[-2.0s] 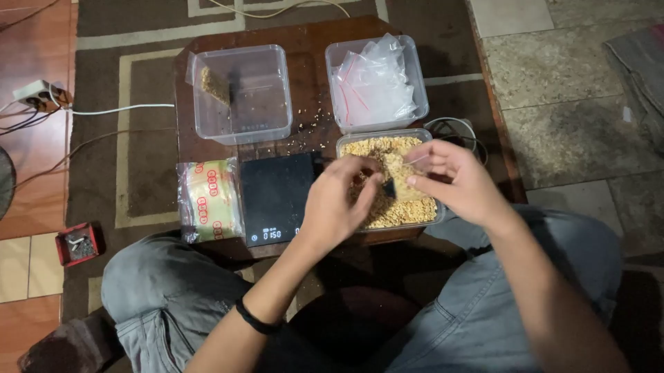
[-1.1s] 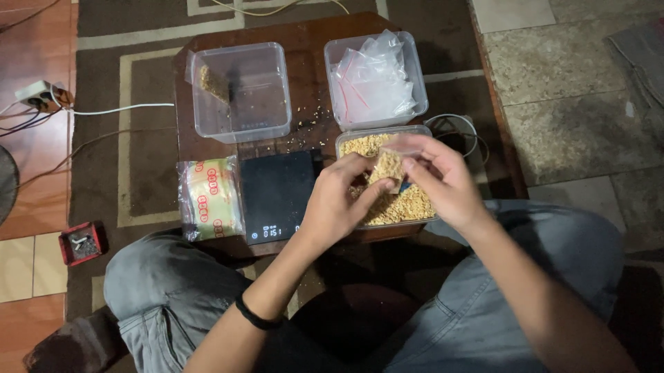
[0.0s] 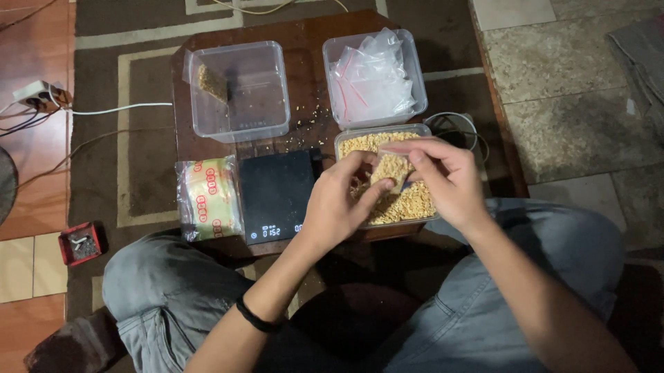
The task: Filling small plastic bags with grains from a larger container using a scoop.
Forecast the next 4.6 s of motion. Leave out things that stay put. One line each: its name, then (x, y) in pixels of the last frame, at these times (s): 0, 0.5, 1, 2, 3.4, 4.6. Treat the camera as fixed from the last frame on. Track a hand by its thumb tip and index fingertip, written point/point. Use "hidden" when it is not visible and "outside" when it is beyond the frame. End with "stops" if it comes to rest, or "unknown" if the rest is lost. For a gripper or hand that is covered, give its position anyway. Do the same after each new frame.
small zip bag of grains: (390, 170) (386, 178) (386, 176) (378, 170) (232, 81) (218, 72)
left hand: (392, 187)/(377, 165) (403, 200)/(380, 178) (399, 190)/(382, 179) (383, 166)/(381, 162) (217, 75)/(211, 77) (243, 100)/(243, 104)
right hand: (408, 149)/(391, 143) (399, 172)/(397, 164) (403, 168)/(401, 164) (401, 160)/(398, 154) (400, 155)/(394, 149) (302, 138)/(301, 120)

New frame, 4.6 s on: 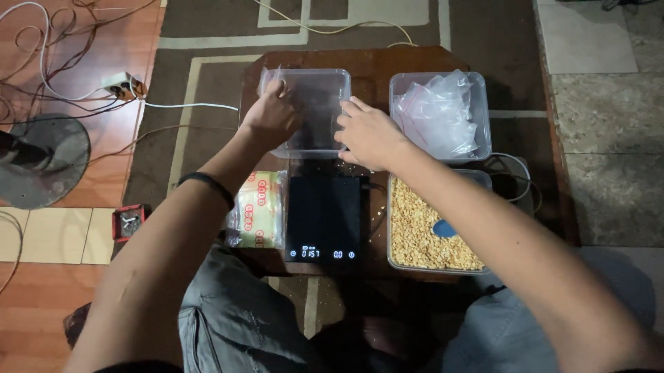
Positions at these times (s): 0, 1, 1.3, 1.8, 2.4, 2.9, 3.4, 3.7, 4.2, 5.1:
small zip bag of grains: (272, 87) (305, 98) stops
small clear zip bag: hidden hidden (438, 100) (441, 181) (441, 184) (433, 178) (437, 179) (450, 193) (454, 209) (437, 241)
left hand: (290, 114)/(289, 117) (326, 124)/(344, 117) (340, 159)/(354, 151) (431, 179)/(430, 185) (429, 214)/(427, 210) (421, 197)/(423, 204) (426, 207)/(417, 210) (430, 225)/(421, 223) (445, 209)/(451, 198) (417, 211)/(426, 212)
right hand: (341, 157)/(343, 139) (436, 102)/(438, 82) (445, 99)/(443, 97) (458, 189)/(449, 183) (438, 181)/(437, 185) (436, 192)/(438, 191) (439, 192)/(441, 191) (462, 173)/(449, 171) (447, 199)/(451, 194) (434, 207)/(429, 182)

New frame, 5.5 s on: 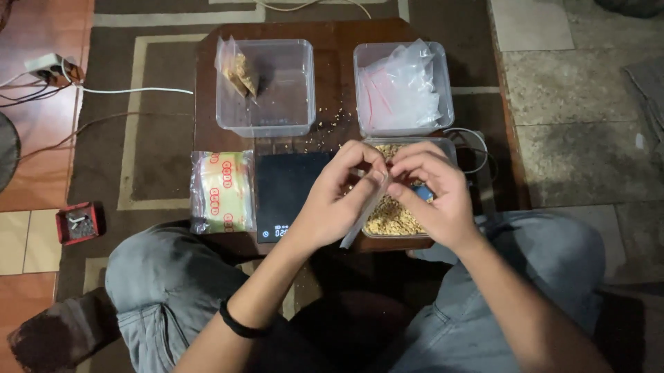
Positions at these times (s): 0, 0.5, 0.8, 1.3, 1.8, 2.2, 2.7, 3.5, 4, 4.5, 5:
small clear zip bag: (365, 209) (390, 166) (393, 155) (390, 152) (375, 177) (372, 190) (370, 181) (363, 177) (359, 173) (360, 176) (364, 182)
blue plastic scoop: (423, 193) (423, 193) (423, 193) (423, 193) (423, 193) (423, 193) (423, 193) (429, 186) (399, 169) (420, 167) (425, 171)
left hand: (376, 175)/(386, 174) (370, 188)/(364, 178) (370, 166)/(351, 165) (368, 170)/(346, 173) (380, 187)/(366, 152) (392, 212)/(388, 183) (388, 201)/(380, 182) (377, 189)/(365, 170) (378, 184)/(363, 169) (378, 186)/(363, 171) (379, 200)/(368, 171)
right hand: (386, 186)/(390, 173) (417, 159)/(424, 161) (419, 160)/(425, 161) (426, 153)/(428, 154) (403, 183)/(412, 187) (397, 195)/(403, 198) (446, 162)/(447, 158) (429, 190)/(431, 177) (410, 177)/(399, 169) (432, 169)/(424, 163) (428, 167)/(419, 162)

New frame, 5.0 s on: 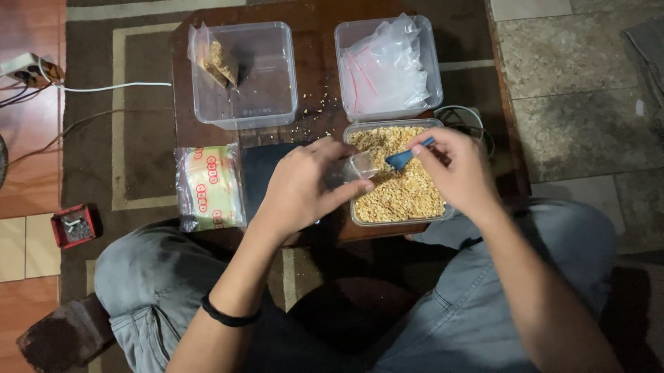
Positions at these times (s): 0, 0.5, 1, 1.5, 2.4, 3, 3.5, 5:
small clear zip bag: (351, 170) (357, 182) (365, 179) (374, 177) (364, 152) (373, 154) (385, 172) (365, 150)
blue plastic scoop: (408, 155) (410, 158) (422, 153) (421, 157) (440, 154) (417, 177) (436, 154) (393, 200)
left hand: (367, 188)/(355, 158) (369, 196)/(360, 171) (375, 195)/(364, 169) (397, 195)/(374, 166) (386, 162)/(371, 131) (386, 159)/(375, 133) (405, 183)/(392, 153) (385, 158)/(368, 134)
right hand: (418, 150)/(408, 146) (410, 154)/(403, 156) (430, 143)/(422, 143) (425, 146)/(416, 146) (455, 140)/(450, 139) (422, 171)/(415, 177) (445, 137)/(434, 143) (409, 185)/(396, 187)

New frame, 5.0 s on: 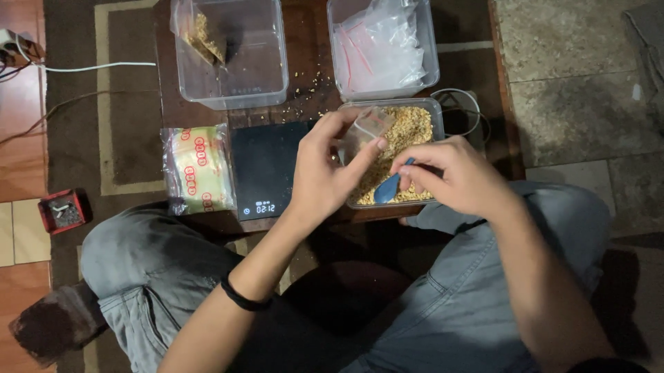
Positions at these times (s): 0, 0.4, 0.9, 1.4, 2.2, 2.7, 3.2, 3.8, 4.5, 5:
small clear zip bag: (364, 133) (367, 132) (364, 126) (364, 129) (374, 148) (385, 161) (383, 154) (369, 142) (374, 146) (378, 155)
blue plastic scoop: (392, 183) (406, 178) (378, 165) (430, 131) (415, 146) (441, 132) (438, 121) (422, 136) (435, 140) (417, 155)
left hand: (384, 141)/(367, 116) (383, 141)/(368, 114) (379, 135)/(366, 108) (383, 140)/(368, 111) (393, 159)/(373, 130) (393, 178)/(383, 144) (395, 169)/(379, 139) (383, 149)/(368, 127) (393, 158)/(372, 134) (395, 166)/(379, 139)
right hand: (408, 170)/(395, 172) (419, 164)/(406, 167) (393, 158)/(386, 155) (455, 115)/(442, 116) (429, 127)/(421, 132) (463, 111)/(452, 114) (475, 109)/(454, 109) (442, 126)/(426, 124) (447, 125)/(441, 131) (424, 145)/(417, 150)

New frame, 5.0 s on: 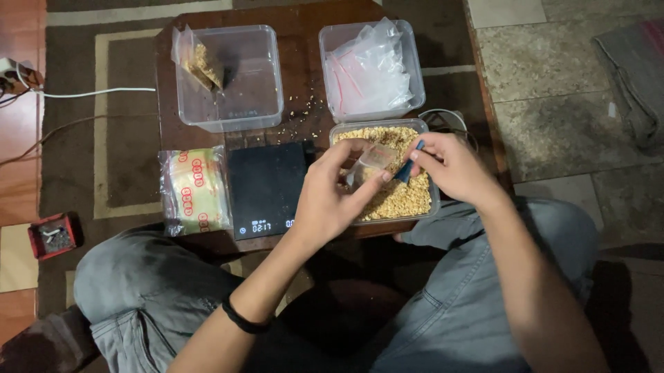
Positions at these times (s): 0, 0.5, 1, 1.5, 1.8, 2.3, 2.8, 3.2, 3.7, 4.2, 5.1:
small clear zip bag: (370, 167) (379, 174) (381, 176) (356, 147) (342, 140) (348, 148) (351, 147) (338, 142) (332, 139) (335, 142) (349, 150)
blue plastic scoop: (408, 166) (430, 151) (407, 158) (398, 142) (375, 186) (391, 181) (408, 141) (375, 133) (392, 156) (371, 131) (397, 136)
left hand: (387, 178)/(371, 152) (394, 185)/(378, 157) (397, 189)/(384, 158) (372, 156)/(356, 136) (355, 143)/(339, 124) (364, 152)/(345, 129) (368, 157)/(349, 131) (352, 145)/(334, 124) (348, 144)/(329, 122) (347, 143)/(333, 127) (361, 154)/(346, 136)
right hand: (415, 156)/(408, 162) (441, 131)/(430, 137) (421, 147)/(410, 147) (423, 139)/(410, 132) (394, 173)/(379, 174) (415, 160)/(401, 166) (435, 132)/(421, 127) (399, 131)/(386, 123) (416, 142)/(399, 139) (399, 129)/(386, 119) (421, 124)/(409, 128)

